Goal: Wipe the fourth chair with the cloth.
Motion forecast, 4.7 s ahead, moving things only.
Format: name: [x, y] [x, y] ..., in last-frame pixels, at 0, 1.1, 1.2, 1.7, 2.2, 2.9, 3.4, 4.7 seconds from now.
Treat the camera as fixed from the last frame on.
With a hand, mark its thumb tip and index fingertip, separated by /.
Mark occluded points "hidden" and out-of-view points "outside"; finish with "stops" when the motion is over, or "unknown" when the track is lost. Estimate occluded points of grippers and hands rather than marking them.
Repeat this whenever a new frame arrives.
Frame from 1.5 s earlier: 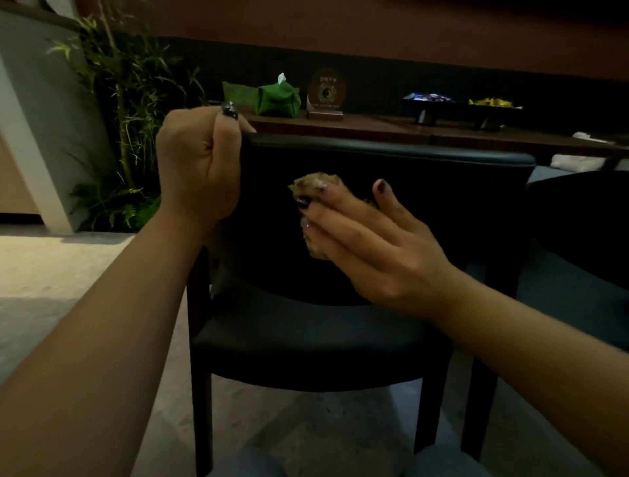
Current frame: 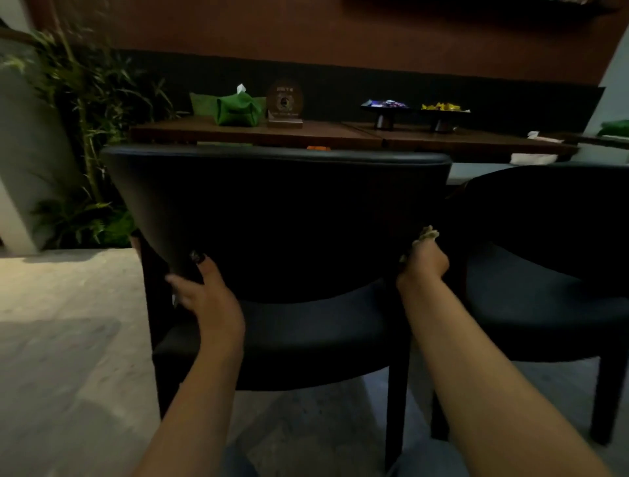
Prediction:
beige checkered cloth: [425, 238] [454, 177] [450, 195] [429, 229] [430, 228] [388, 171] [261, 261] [179, 184]
left hand: [197, 254]/[175, 267] [216, 266]/[242, 262] [216, 265]/[242, 261] [215, 266]/[244, 256] [215, 264]/[241, 254] [215, 264]/[239, 251] [218, 266]/[249, 256] [206, 273]/[241, 270]
right hand: [423, 235]/[413, 238] [451, 184]/[439, 177] [443, 198]/[422, 198] [423, 227]/[408, 229] [429, 234]/[427, 223] [382, 188]/[377, 155] [292, 278]/[274, 266] [197, 195]/[182, 167]

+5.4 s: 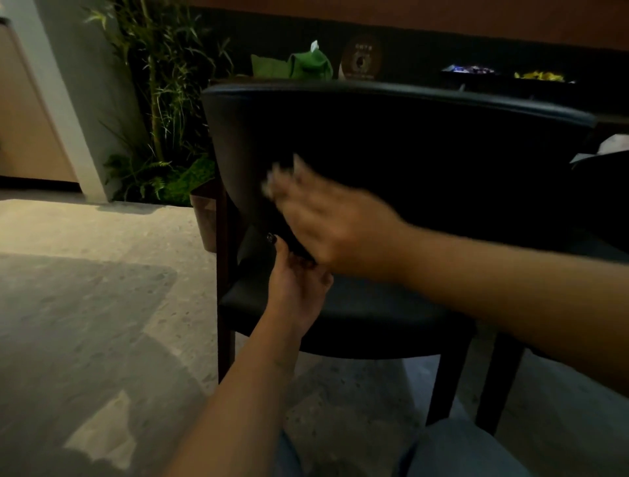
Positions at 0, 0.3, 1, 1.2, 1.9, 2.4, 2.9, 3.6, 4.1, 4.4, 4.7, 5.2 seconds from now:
beige checkered cloth: [273, 184] [343, 182] [514, 169] [455, 283] [424, 308] [452, 304] [381, 314] [261, 296] [239, 296] [262, 310] [256, 300] [389, 329]
left hand: [284, 235]/[315, 229] [284, 232]/[320, 229] [325, 238]/[367, 229] [323, 244]/[363, 244] [324, 349]/[327, 311] [259, 331]/[240, 336] [262, 329]/[272, 333] [223, 346]/[252, 338] [196, 363]/[209, 355] [204, 361]/[211, 353] [217, 356]/[230, 349] [302, 317]/[308, 324]
right hand: [299, 219]/[289, 206] [363, 202]/[343, 176] [513, 196]/[545, 153] [464, 298]/[474, 267] [439, 321]/[425, 306] [460, 312]/[450, 301] [354, 314]/[350, 299] [244, 329]/[226, 313] [219, 330]/[212, 314] [265, 351]/[251, 341] [241, 334]/[227, 314] [382, 353]/[365, 337]

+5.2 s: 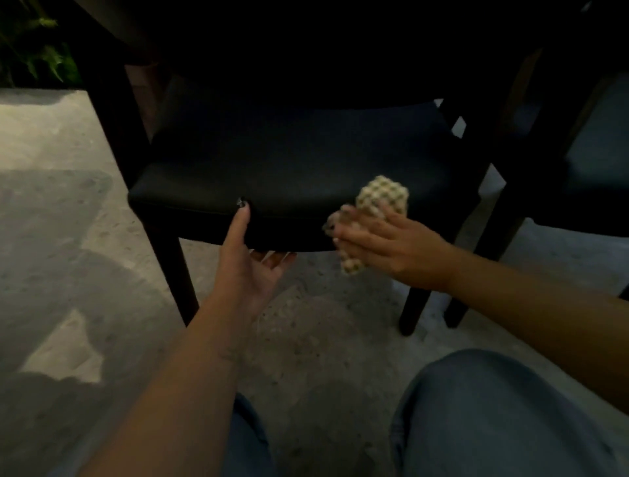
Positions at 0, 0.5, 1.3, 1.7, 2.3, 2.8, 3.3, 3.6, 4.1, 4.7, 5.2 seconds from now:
beige checkered cloth: [371, 209] [501, 195] [444, 162] [273, 182] [321, 212] [413, 183] [270, 159] [274, 177] [365, 185] [520, 189] [535, 60]
left hand: [251, 205]/[264, 215] [250, 209]/[273, 215] [214, 204]/[230, 214] [210, 205]/[236, 210] [211, 202]/[235, 215] [209, 201]/[230, 216] [211, 201]/[239, 214] [205, 203]/[232, 216] [289, 212]/[241, 201] [443, 201]/[454, 155] [434, 204]/[445, 165]
right hand: [362, 241]/[340, 223] [480, 198]/[462, 194] [439, 179]/[438, 173] [234, 198]/[233, 179] [307, 254]/[282, 240] [411, 200]/[404, 170] [243, 175]/[243, 164] [293, 199]/[274, 176] [370, 190]/[359, 204] [544, 174]/[527, 169] [545, 46]/[525, 46]

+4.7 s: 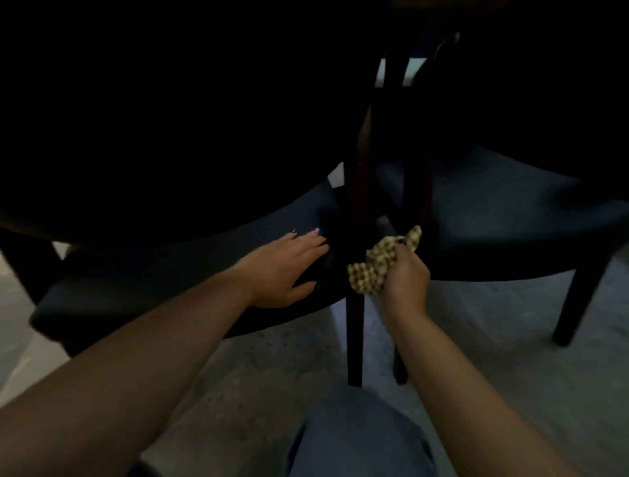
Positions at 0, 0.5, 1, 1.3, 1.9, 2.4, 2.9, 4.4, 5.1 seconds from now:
beige checkered cloth: [380, 262] [369, 160] [361, 202] [364, 180] [349, 221] [302, 242] [128, 274] outside [28, 282]
left hand: [318, 280]/[327, 238] [314, 284]/[325, 245] [313, 285]/[323, 246] [309, 280]/[317, 250] [245, 283]/[243, 255] [155, 293]/[169, 265] outside/[17, 273] [24, 268]/[29, 255] [18, 281]/[36, 271]
right hand: [396, 248]/[381, 245] [374, 149]/[357, 152] [365, 213]/[359, 199] [344, 220]/[346, 216] [320, 216]/[322, 225] [269, 254]/[269, 246] [89, 281]/[104, 272] outside [20, 305]/[12, 291]

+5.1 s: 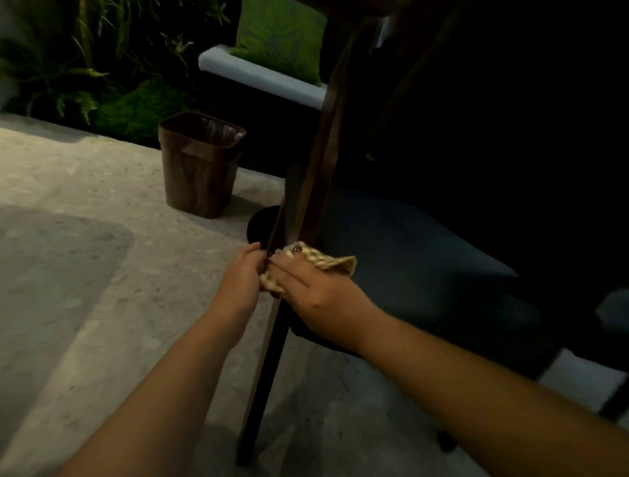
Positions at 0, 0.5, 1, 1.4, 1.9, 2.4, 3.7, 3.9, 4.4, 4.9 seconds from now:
beige checkered cloth: [307, 262] [364, 283] [422, 189] hidden outside outside [472, 119] [419, 131] [437, 95] [482, 86]
left hand: [259, 252]/[271, 245] [287, 242]/[309, 245] [355, 198]/[334, 172] outside outside outside [409, 38]/[386, 69] [407, 41]/[382, 74] [410, 37]/[376, 73] [412, 36]/[377, 70]
right hand: [295, 284]/[280, 265] [322, 303]/[319, 279] [445, 195]/[415, 195] unknown

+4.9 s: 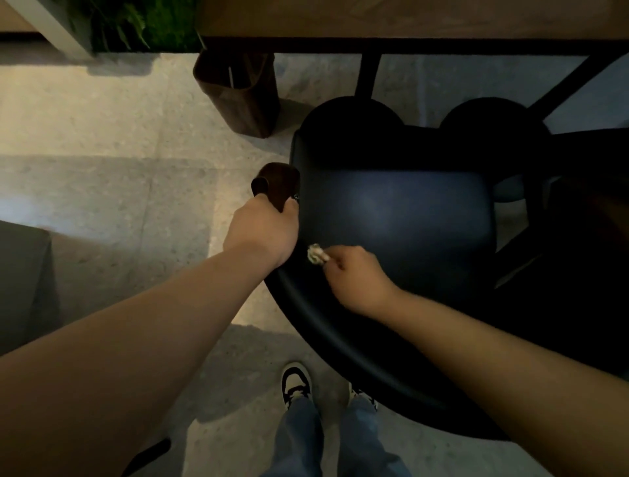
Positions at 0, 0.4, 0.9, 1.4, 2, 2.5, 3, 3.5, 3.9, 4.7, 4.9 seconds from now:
beige checkered cloth: [316, 255] [316, 246] [349, 312] [359, 323] [485, 359] [554, 267] [501, 271] [319, 247] [311, 280] [323, 274] [315, 268]
right hand: [327, 260]/[322, 279] [321, 247]/[324, 266] [362, 313]/[346, 310] [368, 319]/[361, 322] [494, 378]/[464, 366] [554, 263]/[558, 269] [471, 286]/[477, 280] [328, 256]/[327, 268] [332, 303]/[307, 276] [341, 283]/[326, 283] [328, 273]/[320, 285]

